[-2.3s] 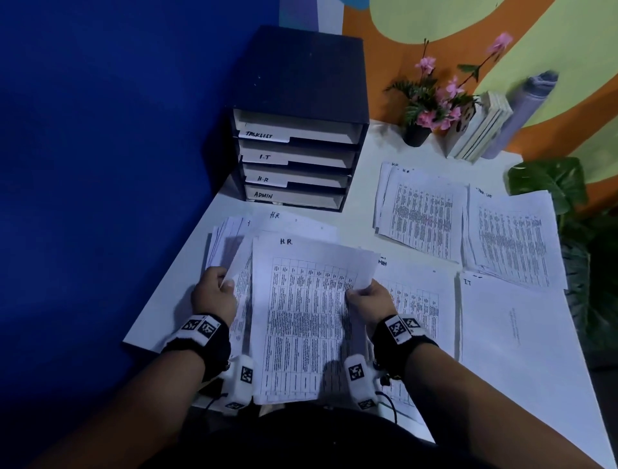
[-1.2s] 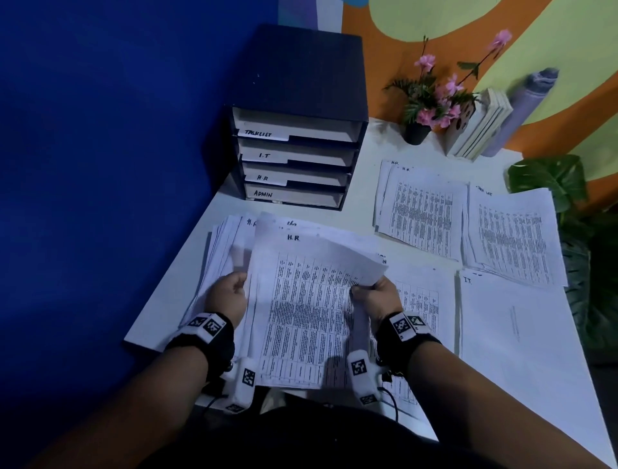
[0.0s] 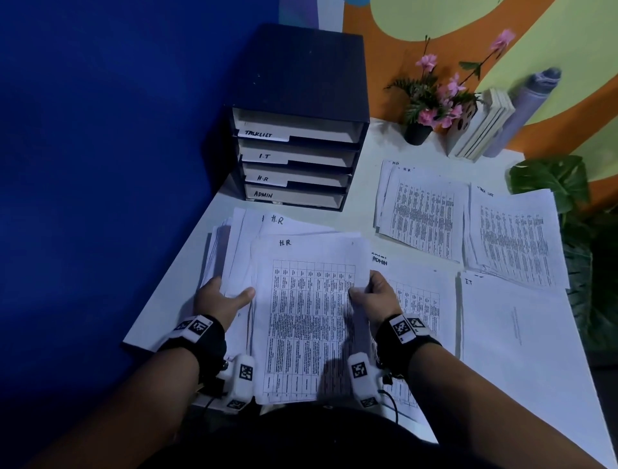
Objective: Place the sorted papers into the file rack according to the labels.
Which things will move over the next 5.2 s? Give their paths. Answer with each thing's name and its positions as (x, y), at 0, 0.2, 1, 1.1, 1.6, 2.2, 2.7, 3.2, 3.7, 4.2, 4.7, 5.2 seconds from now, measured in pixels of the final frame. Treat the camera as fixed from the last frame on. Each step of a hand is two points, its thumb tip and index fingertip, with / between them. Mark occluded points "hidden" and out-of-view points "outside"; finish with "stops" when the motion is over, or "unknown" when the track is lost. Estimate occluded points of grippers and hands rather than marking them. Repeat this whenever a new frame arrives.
bunch of printed sheets marked H.R.: (307, 319) (311, 319) (315, 319) (315, 322) (314, 315) (308, 278) (295, 232) (332, 230) (431, 214) (419, 217) stops
bunch of printed sheets marked H.R.: hidden hidden hidden hidden hidden hidden hidden (281, 296) (281, 296) (281, 296) (297, 309) (304, 303)
left hand: (252, 286)/(225, 279) (238, 282)/(225, 286) (242, 287)/(231, 264) (243, 286)/(235, 273) (238, 280)/(230, 278) (266, 252)/(268, 240) (256, 237)/(247, 225) (279, 235)/(264, 216) (277, 284)/(259, 262) (281, 307)/(250, 278) (287, 315)/(264, 281) (235, 290)/(228, 278)
right hand: (353, 292)/(353, 283) (356, 293)/(355, 281) (361, 290)/(361, 290) (359, 292)/(358, 292) (357, 288)/(357, 273) (356, 263)/(374, 242) (340, 256)/(347, 230) (397, 270)/(394, 269) (455, 256)/(458, 255) (376, 262)/(378, 257) (327, 303)/(333, 298) (352, 294)/(354, 295)

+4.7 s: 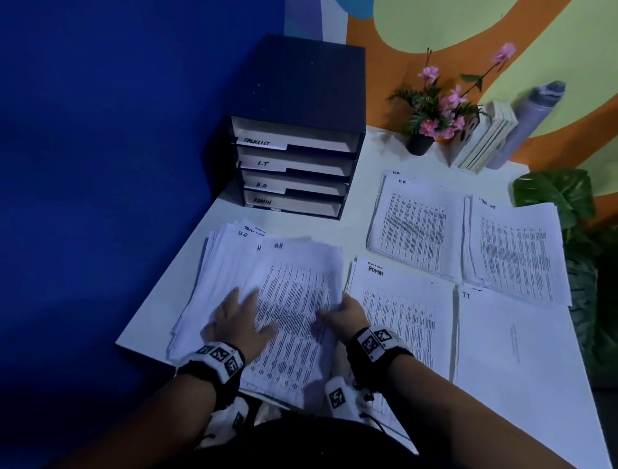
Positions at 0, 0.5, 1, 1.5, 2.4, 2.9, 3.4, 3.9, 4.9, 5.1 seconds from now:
bunch of printed sheets marked H.R.: (290, 317) (297, 311) (311, 319) (308, 324) (311, 332) (323, 319) (315, 310) (324, 317) (295, 248) (303, 236)
printed sheets marked Task List: hidden hidden hidden hidden hidden (245, 282) (287, 354) stops
left hand: (278, 323)/(257, 288) (228, 295)/(222, 283) (222, 298)/(219, 289) (225, 295)/(220, 286) (226, 288)/(222, 280) (228, 300)/(222, 279) (262, 288)/(262, 280) (247, 289)/(243, 284) (256, 252)/(247, 235) (264, 243)/(259, 227)
right hand: (320, 312)/(325, 308) (345, 304)/(346, 305) (364, 312)/(365, 315) (363, 319)/(365, 317) (363, 311)/(356, 306) (374, 313)/(381, 315) (366, 293)/(368, 287) (376, 306)/(377, 307) (343, 290)/(355, 258) (368, 280)/(369, 285)

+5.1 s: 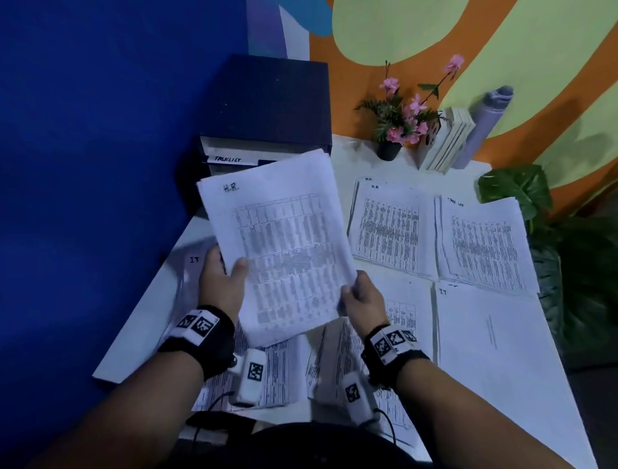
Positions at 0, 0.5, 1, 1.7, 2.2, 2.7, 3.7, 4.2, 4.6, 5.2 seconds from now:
bunch of printed sheets marked H.R.: (280, 249) (396, 234) (399, 227) stops
printed sheets marked Task List: (273, 370) (273, 370) (273, 370) (281, 337) (290, 321) (311, 266) (482, 242) (480, 248) stops
printed sheets marked I.T.: (193, 271) (193, 271) (193, 271) (193, 271) (193, 271) (193, 271) (193, 271) (193, 271) (275, 332) (290, 318)
left hand: (241, 259)/(235, 243) (251, 300)/(239, 277) (267, 323)/(235, 299) (234, 319)/(204, 297) (203, 322)/(214, 306) (272, 264)/(271, 254) (272, 316)/(244, 292) (279, 351)/(248, 315) (241, 324)/(218, 302) (222, 310)/(223, 301)
right hand: (347, 286)/(348, 291) (429, 277)/(428, 269) (379, 266)/(376, 263) (320, 320)/(324, 323) (341, 305)/(336, 309) (367, 295)/(368, 283) (503, 272)/(505, 248) (318, 308)/(322, 305) (330, 318)/(336, 316) (333, 307)/(341, 317)

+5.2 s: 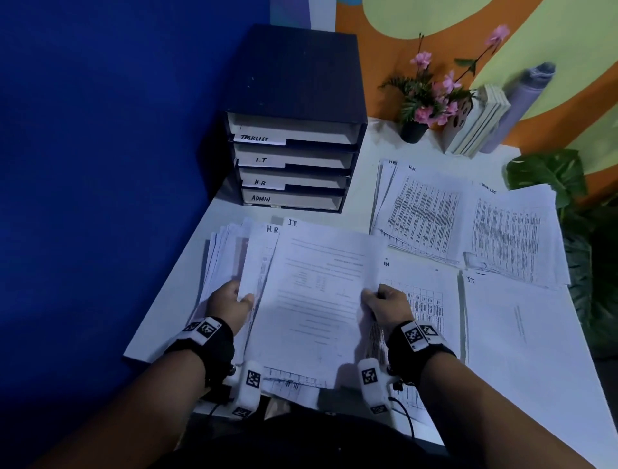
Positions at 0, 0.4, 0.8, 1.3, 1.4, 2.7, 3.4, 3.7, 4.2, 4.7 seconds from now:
printed sheets marked I.T.: (317, 303) (334, 309) (330, 329) (356, 296) (386, 301) (535, 336) stops
bunch of printed sheets marked H.R.: (259, 276) (261, 296) (260, 294) (292, 290) (316, 293) (392, 294) (374, 294) (367, 307) (366, 306) (342, 258)
left hand: (250, 293)/(249, 284) (264, 317)/(235, 281) (255, 306)/(239, 293) (284, 280)/(287, 265) (285, 273)/(287, 259) (333, 287)/(329, 284) (325, 280)/(323, 269) (323, 292)/(311, 302) (308, 299)/(302, 256) (310, 261)/(306, 244)
right hand: (360, 293)/(369, 304) (388, 301)/(393, 304) (380, 315)/(385, 316) (410, 281)/(409, 278) (441, 287)/(437, 280) (459, 285)/(456, 292) (424, 288)/(431, 295) (418, 290)/(417, 292) (418, 289)/(426, 303) (404, 273)/(405, 262)

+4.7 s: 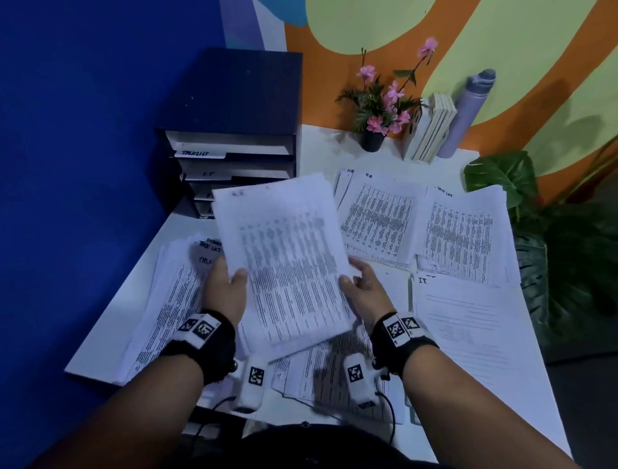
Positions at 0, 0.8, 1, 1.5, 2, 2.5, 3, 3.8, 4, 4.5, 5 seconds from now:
bunch of printed sheets marked H.R.: (286, 266) (378, 220) stops
bunch of printed sheets marked Task List: (183, 300) (183, 300) (183, 300) (212, 329) (224, 323) (239, 323) (252, 324) (261, 318) (261, 318) (269, 328) (271, 325)
printed sheet marked Admin: hidden hidden hidden hidden (206, 250) (202, 255) (196, 246) (186, 258) (187, 258) (203, 248) (218, 238)
left hand: (241, 268)/(240, 252) (231, 315)/(207, 289) (232, 323)/(202, 301) (231, 327)/(214, 294) (196, 321)/(190, 305) (201, 308)/(198, 303) (200, 306)/(194, 296) (186, 296)/(188, 260) (201, 285)/(208, 287) (197, 293)/(199, 297) (208, 289)/(213, 281)
right hand: (341, 278)/(343, 266) (413, 241)/(422, 230) (348, 255)/(346, 255) (283, 315)/(283, 314) (307, 304)/(302, 309) (312, 306)/(314, 305) (314, 314)/(318, 303) (316, 310)/(320, 300) (315, 309)/(317, 301) (319, 306)/(313, 302) (317, 297)/(313, 284)

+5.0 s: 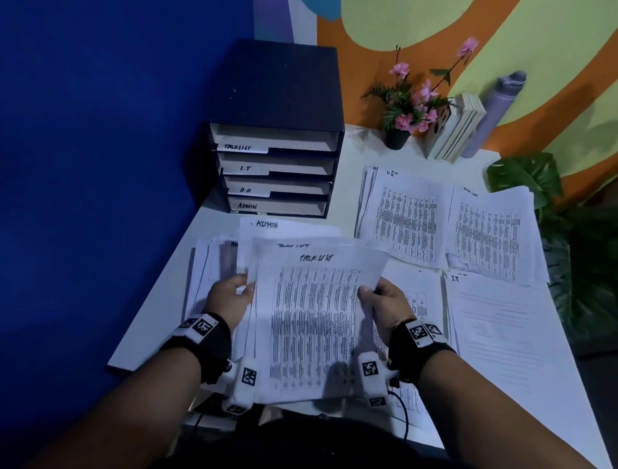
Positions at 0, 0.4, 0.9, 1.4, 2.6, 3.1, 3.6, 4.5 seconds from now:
bunch of printed sheets marked Task List: (314, 321) (339, 278) (443, 227) (489, 239) stops
printed sheet marked Admin: (266, 234) (305, 196) (402, 264) (442, 276) (358, 333) (382, 322) (396, 309) (396, 309)
printed sheet marked Admin: hidden hidden (281, 295) (281, 295) (281, 295) (281, 295) (286, 332) (307, 317)
left hand: (254, 285)/(258, 276) (286, 246)/(286, 245) (341, 254)/(346, 246) (360, 270)/(365, 260) (272, 299)/(280, 298) (258, 301)/(240, 276) (275, 340)/(258, 308) (230, 307)/(223, 298)
right hand: (359, 294)/(355, 281) (389, 264)/(390, 260) (503, 262)/(506, 251) (557, 245)/(564, 226) (386, 301)/(399, 304) (425, 309)/(438, 284) (315, 300)/(328, 307) (364, 305)/(358, 303)

